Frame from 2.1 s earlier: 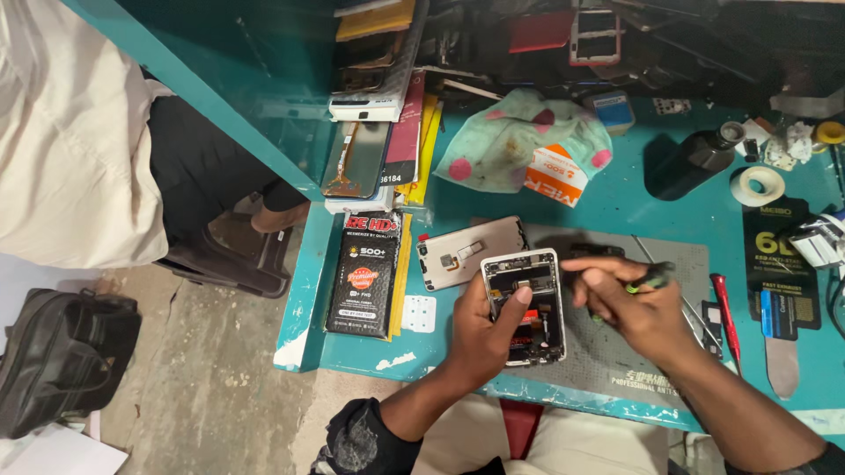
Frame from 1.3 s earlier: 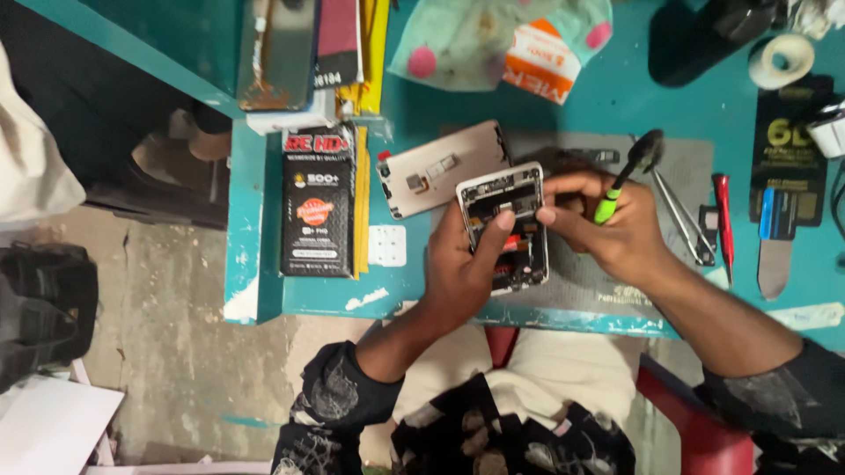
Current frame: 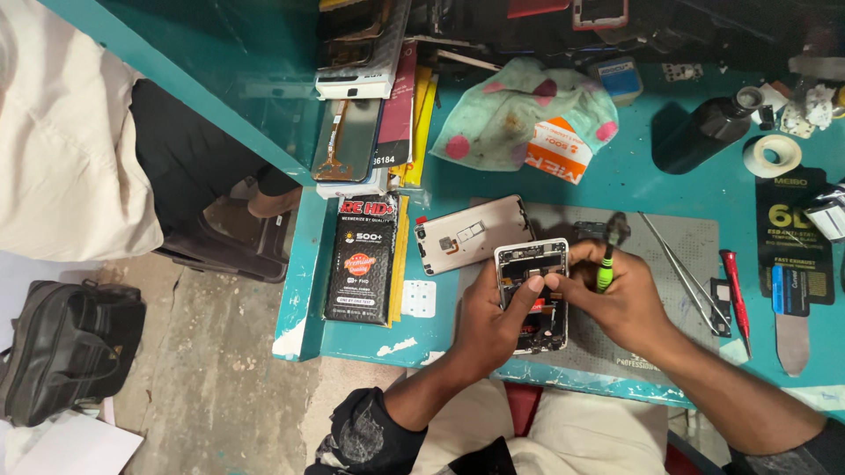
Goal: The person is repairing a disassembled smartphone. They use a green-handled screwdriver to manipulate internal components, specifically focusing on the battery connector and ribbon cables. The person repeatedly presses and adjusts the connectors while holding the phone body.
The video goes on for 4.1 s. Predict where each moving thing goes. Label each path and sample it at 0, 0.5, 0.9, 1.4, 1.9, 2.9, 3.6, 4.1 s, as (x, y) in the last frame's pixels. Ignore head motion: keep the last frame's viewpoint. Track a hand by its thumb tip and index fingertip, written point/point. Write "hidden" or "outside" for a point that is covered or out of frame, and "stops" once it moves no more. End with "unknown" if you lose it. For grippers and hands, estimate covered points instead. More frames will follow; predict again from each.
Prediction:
opened smartphone body: (532, 297) (532, 298) (534, 293) (507, 269) (530, 249) (581, 280) (533, 237) (527, 234)
green and black handled brush: (606, 270) (603, 269) (603, 266) (600, 260) (646, 229) (663, 218) (636, 245) (614, 260)
left hand: (538, 280)/(535, 264) (537, 280)/(535, 263) (534, 279)/(531, 260) (488, 256)/(496, 237) (482, 257)/(490, 237) (558, 309)/(572, 288) (526, 274)/(532, 244) (521, 269)/(527, 235)
right hand: (555, 282)/(555, 271) (554, 282)/(555, 272) (554, 279)/(550, 261) (560, 282)/(556, 271) (603, 239)/(596, 235) (623, 222)/(618, 194) (623, 238)/(622, 213) (602, 260)/(598, 236)

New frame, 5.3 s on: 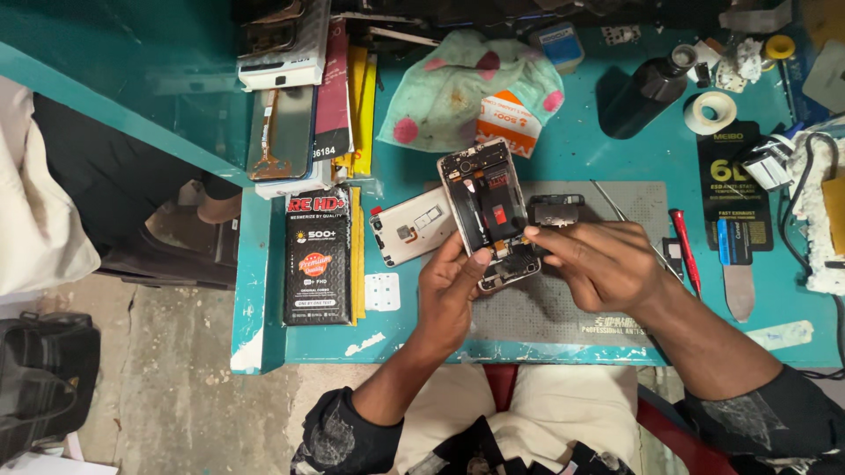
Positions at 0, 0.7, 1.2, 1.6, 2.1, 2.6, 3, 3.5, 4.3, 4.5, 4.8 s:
opened smartphone body: (490, 215) (485, 214) (487, 215) (496, 217) (519, 200) (520, 189) (516, 211) (514, 214) (505, 226) (502, 230) (499, 237)
green and black handled brush: (568, 248) (564, 244) (584, 232) (568, 229) (591, 208) (590, 199) (586, 217) (586, 219) (573, 228) (573, 231) (570, 238)
left hand: (484, 252)/(494, 223) (480, 252)/(487, 220) (480, 254)/(489, 222) (483, 255)/(497, 223) (447, 329)/(414, 271) (437, 372)/(388, 310) (421, 325)/(352, 255) (397, 269)/(309, 195) (457, 264)/(418, 208) (485, 273)/(488, 233) (490, 280)/(495, 247)
right hand: (550, 250)/(533, 226) (549, 244)/(538, 228) (538, 242)/(554, 195) (539, 228)/(521, 211) (565, 203)/(549, 202) (566, 198)/(555, 203) (557, 215)/(548, 211) (558, 213)/(548, 213) (547, 229)/(541, 234) (548, 234)/(535, 234) (544, 242)/(530, 236)

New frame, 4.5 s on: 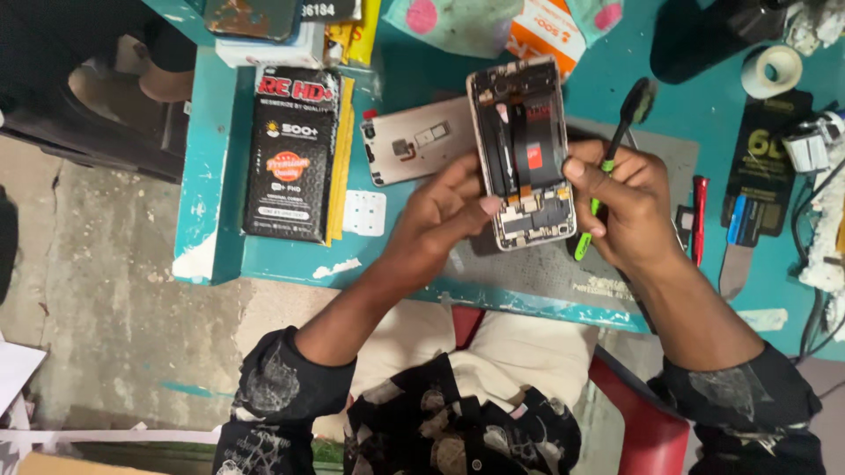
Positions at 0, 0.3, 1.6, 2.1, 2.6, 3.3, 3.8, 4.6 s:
opened smartphone body: (522, 153) (514, 161) (491, 185) (480, 182) (486, 185) (496, 194) (501, 197) (505, 202)
green and black handled brush: (607, 168) (602, 176) (592, 192) (624, 172) (614, 191) stops
left hand: (494, 205)/(503, 154) (494, 213)/(506, 172) (483, 194)/(499, 181) (465, 177)/(483, 169) (468, 182)/(488, 174) (480, 188)/(498, 177) (483, 191)/(501, 183) (488, 196)/(506, 191)
right hand: (576, 166)/(557, 163) (568, 176)/(551, 166) (555, 191)/(542, 173) (571, 202)/(523, 186) (558, 231)/(513, 210) (553, 235)/(520, 217) stops

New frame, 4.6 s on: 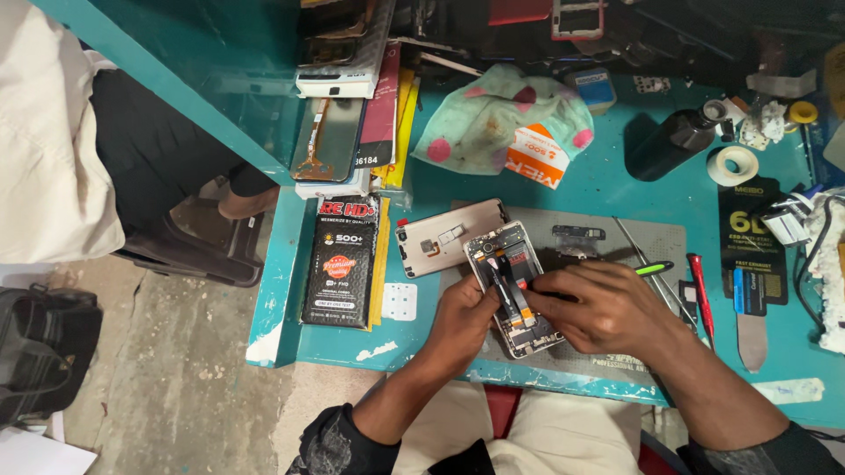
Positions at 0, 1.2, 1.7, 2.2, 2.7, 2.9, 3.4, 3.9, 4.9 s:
green and black handled brush: (602, 280) (627, 320) (613, 312) (626, 338) (625, 342) (628, 316) (607, 282) (616, 313) (595, 301)
left hand: (504, 285)/(518, 281) (509, 295)/(520, 289) (521, 316)/(528, 297) (521, 319)/(521, 289) (528, 320)/(524, 284) (525, 319)/(525, 287) (529, 320)/(528, 295) (522, 307)/(527, 296) (520, 299)/(531, 296)
right hand: (558, 314)/(528, 297) (593, 319)/(556, 310) (580, 335)/(547, 308) (590, 329)/(577, 304) (594, 339)/(574, 316) (603, 312)/(572, 300) (581, 298)/(560, 292) (591, 331)/(562, 323) (575, 322)/(546, 303)

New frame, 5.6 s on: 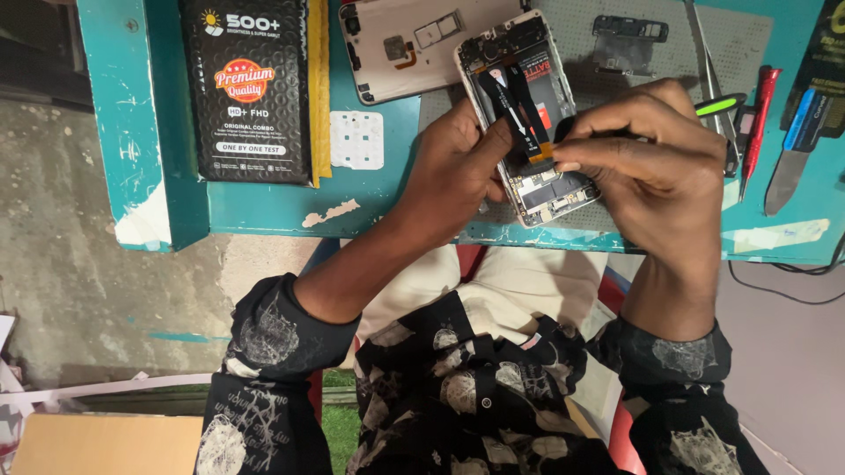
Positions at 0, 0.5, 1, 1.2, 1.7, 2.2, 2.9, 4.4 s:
green and black handled brush: (640, 124) (639, 119) (663, 104) (668, 108) (672, 109) (677, 109) (670, 106) (666, 105)
left hand: (513, 124)/(528, 116) (508, 122)/(524, 115) (497, 110)/(515, 100) (502, 112)/(520, 101) (500, 109)/(520, 97) (505, 108)/(525, 99) stops
right hand: (569, 156)/(560, 145) (572, 158)/(554, 149) (583, 160)/(562, 139) (590, 172)/(563, 152) (585, 171)/(561, 158) (588, 163)/(567, 152) (585, 163)/(562, 155) (583, 168)/(560, 159)

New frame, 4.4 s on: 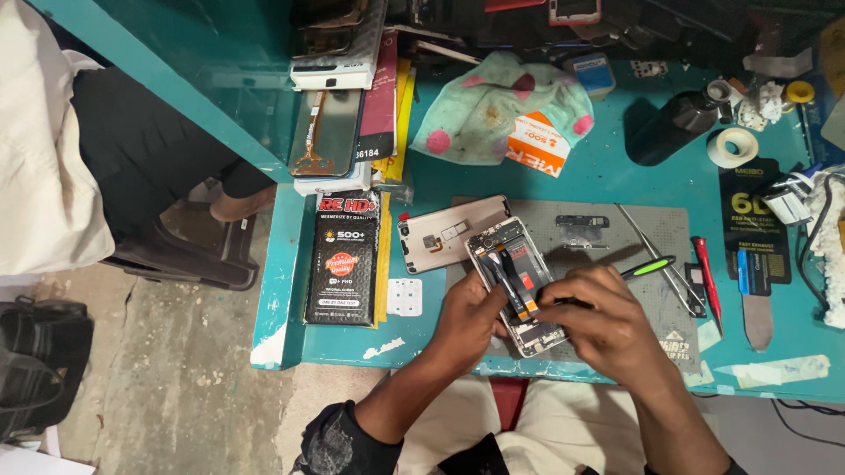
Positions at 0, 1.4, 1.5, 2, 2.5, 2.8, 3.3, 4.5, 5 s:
right hand: (565, 323)/(542, 314) (566, 319)/(543, 308) (562, 324)/(541, 317) (563, 321)/(539, 315) (557, 311)/(537, 309) (561, 305)/(540, 297) (557, 310)/(541, 303) stops

